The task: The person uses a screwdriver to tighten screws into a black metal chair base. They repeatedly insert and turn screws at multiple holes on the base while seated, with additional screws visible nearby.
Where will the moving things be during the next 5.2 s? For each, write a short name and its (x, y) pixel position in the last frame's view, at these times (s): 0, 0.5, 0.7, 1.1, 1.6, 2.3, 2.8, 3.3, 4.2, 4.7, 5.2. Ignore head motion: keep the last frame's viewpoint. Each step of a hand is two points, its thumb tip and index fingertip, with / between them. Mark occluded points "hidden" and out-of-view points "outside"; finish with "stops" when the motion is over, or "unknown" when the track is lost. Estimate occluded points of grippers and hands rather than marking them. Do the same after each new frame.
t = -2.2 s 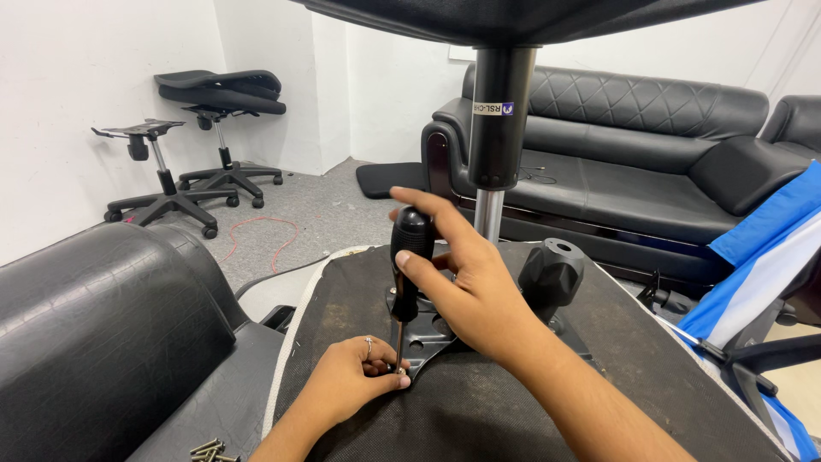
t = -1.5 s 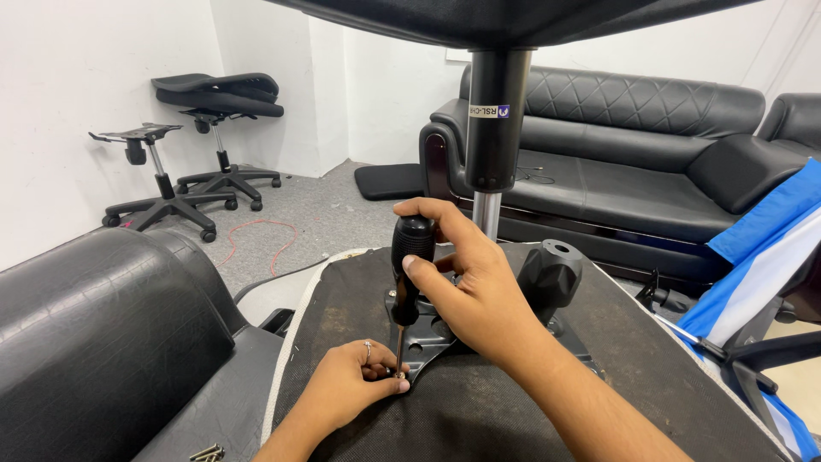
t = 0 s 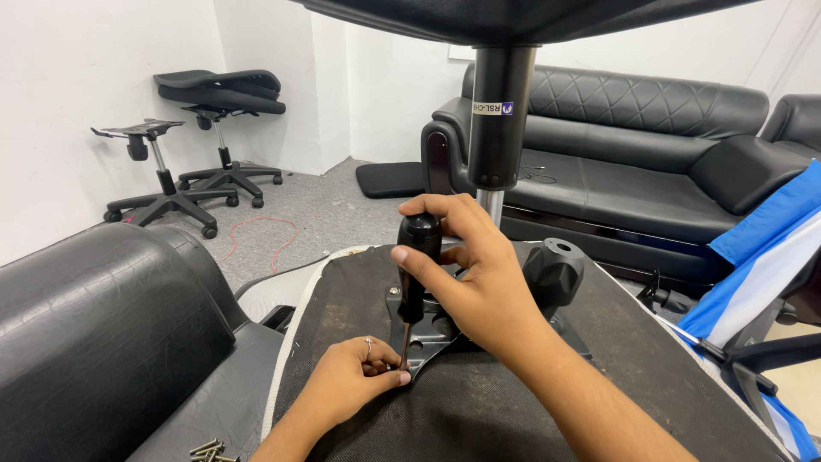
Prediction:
black-handled screwdriver: (413, 285) (412, 284) (415, 285) (413, 287) (411, 276) (408, 269) (408, 271) (402, 264) (400, 268) (404, 266) (406, 270)
left hand: (407, 379)/(398, 369) (401, 381)/(399, 368) (401, 382)/(399, 369) (402, 384)/(400, 368) (403, 381)/(400, 364) (408, 383)/(402, 363) (409, 386)/(405, 362) (404, 380)/(409, 355) stops
right hand: (399, 254)/(403, 211) (404, 258)/(400, 208) (411, 256)/(404, 212) (390, 261)/(401, 222) (415, 238)/(408, 201) (401, 234)/(403, 185) (392, 240)/(405, 188) (401, 228)/(393, 168) (410, 222)/(394, 182) (409, 220)/(396, 186) (391, 219)/(411, 186)

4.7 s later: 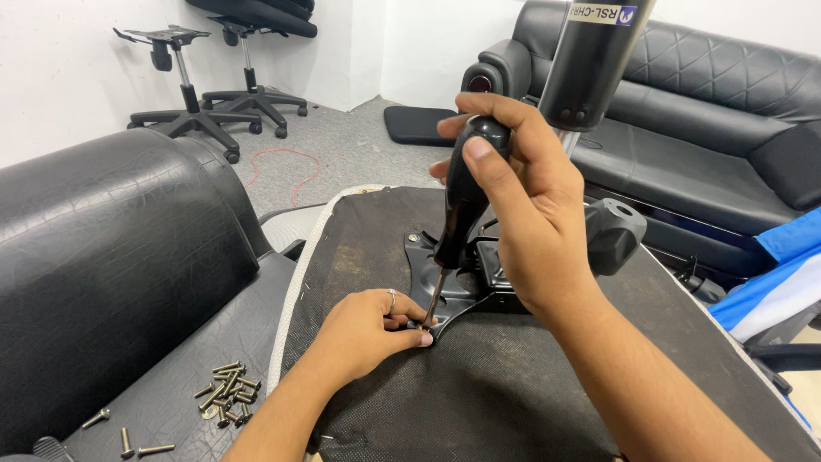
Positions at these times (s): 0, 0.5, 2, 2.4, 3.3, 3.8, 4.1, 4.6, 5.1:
right hand: (479, 155)/(465, 113) (455, 152)/(483, 115) (449, 178)/(474, 114) (483, 173)/(484, 95) (466, 165)/(492, 115) (462, 178)/(489, 116) (487, 174)/(484, 111) (466, 172)/(485, 118) (469, 171)/(480, 118)

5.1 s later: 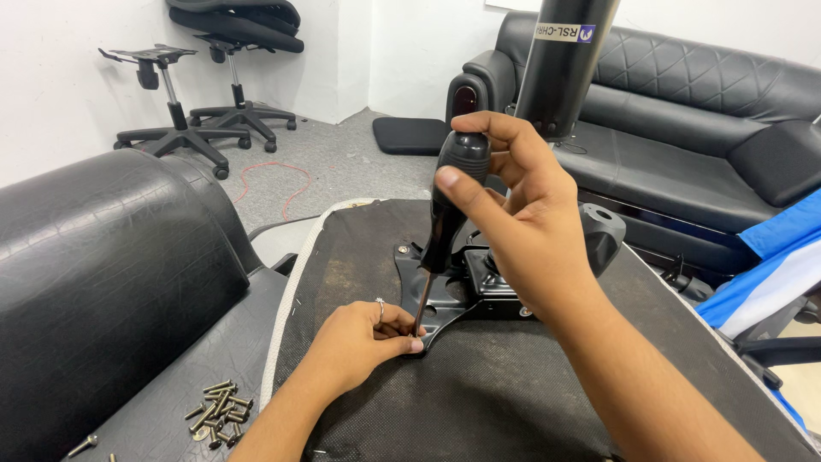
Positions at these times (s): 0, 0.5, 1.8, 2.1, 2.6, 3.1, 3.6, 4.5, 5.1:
black-handled screwdriver: (446, 223) (454, 222) (452, 225) (450, 233) (449, 227) (443, 229) (448, 229) (498, 214) (498, 218)
metal screw: (414, 338) (413, 336) (410, 341) (408, 342) (405, 335) (408, 333) (403, 338) (412, 343) (375, 314)
left hand: (418, 345)/(417, 335) (417, 349)/(418, 333) (417, 354)/(416, 336) (417, 356)/(416, 342) (418, 342)/(402, 339) (423, 341)/(400, 343) (415, 348)/(409, 338) (411, 356)/(413, 331) (379, 328)/(383, 307)
right hand: (445, 181)/(455, 130) (449, 179)/(467, 124) (460, 195)/(468, 120) (441, 204)/(459, 138) (458, 198)/(460, 124) (443, 215)/(450, 138) (444, 213)/(467, 134) (510, 187)/(543, 105) (509, 191)/(546, 116)

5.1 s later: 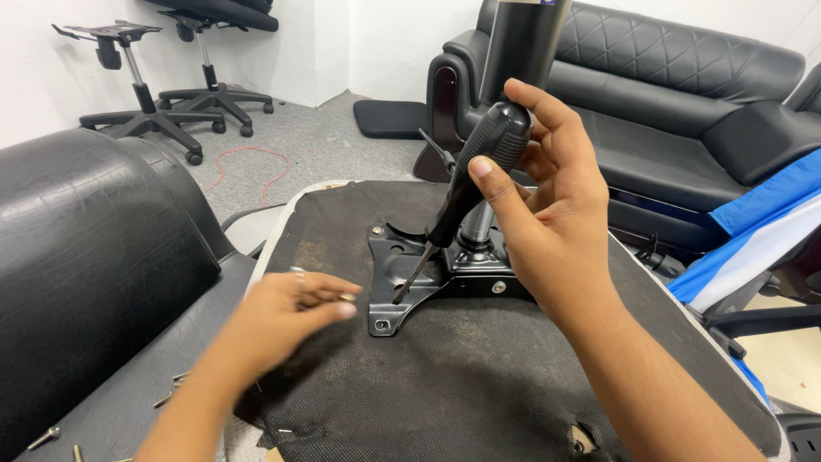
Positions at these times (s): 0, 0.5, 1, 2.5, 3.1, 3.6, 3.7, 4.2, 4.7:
black-handled screwdriver: (463, 195) (442, 203) (422, 205) (413, 135) (406, 132) (402, 128) (400, 128) (388, 130) (387, 130)
metal screw: (348, 298) (201, 378) (206, 377) hidden hidden hidden hidden hidden hidden
left hand: (351, 311)/(356, 291) (199, 384)/(206, 371) (199, 389)/(198, 372) (383, 220)/(384, 211) (382, 219)/(384, 214) (381, 217)/(387, 206) (379, 213)/(386, 205) stops
right hand: (474, 167)/(509, 89) (453, 178)/(483, 106) (433, 181)/(455, 112) (410, 110)/(438, 65) (392, 108)/(422, 63) (392, 100)/(410, 52) (394, 101)/(407, 54) (382, 110)/(390, 55) (376, 108)/(385, 52)

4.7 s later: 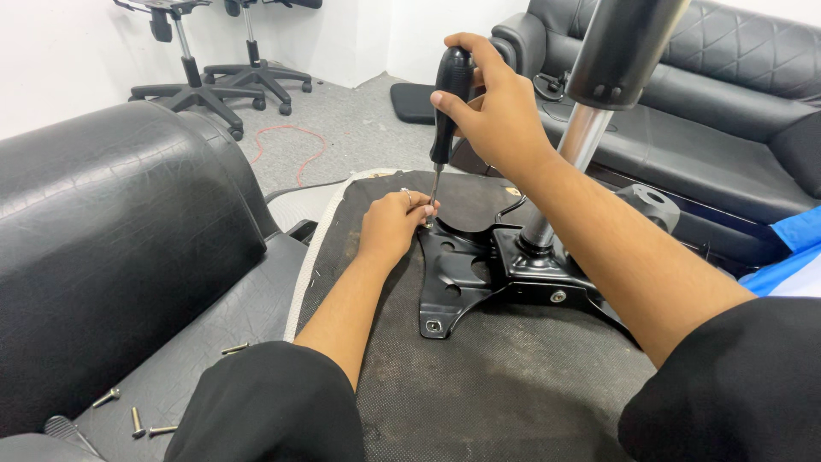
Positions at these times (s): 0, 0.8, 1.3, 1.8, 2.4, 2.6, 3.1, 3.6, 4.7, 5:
left hand: (429, 208)/(433, 205) (429, 210)/(433, 205) (424, 211)/(432, 204) (421, 216)/(426, 206) (418, 216)/(423, 208) (418, 217)/(423, 209) stops
right hand: (436, 102)/(452, 42) (433, 100)/(457, 49) (445, 99)/(450, 54) (450, 91)/(459, 49) (446, 91)/(461, 49) (464, 83)/(464, 47) (460, 93)/(463, 45) (467, 96)/(465, 57) (455, 90)/(464, 57) (459, 91)/(464, 55)

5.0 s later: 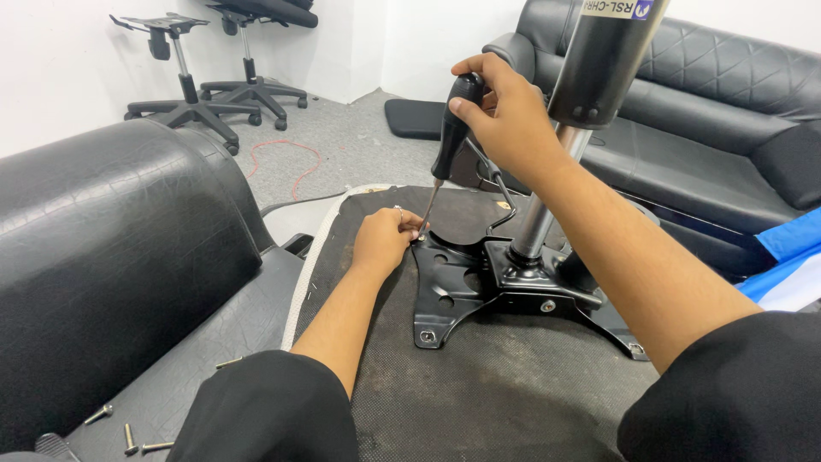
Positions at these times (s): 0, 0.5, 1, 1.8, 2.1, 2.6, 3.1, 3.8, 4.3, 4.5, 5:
right hand: (452, 106)/(456, 72) (447, 110)/(452, 67) (445, 123)/(454, 63) (447, 111)/(454, 73) (460, 95)/(459, 53) (451, 111)/(450, 71) (444, 113)/(454, 76) (444, 115)/(447, 76) (443, 116)/(444, 69) (442, 118)/(445, 71) (447, 120)/(443, 78)

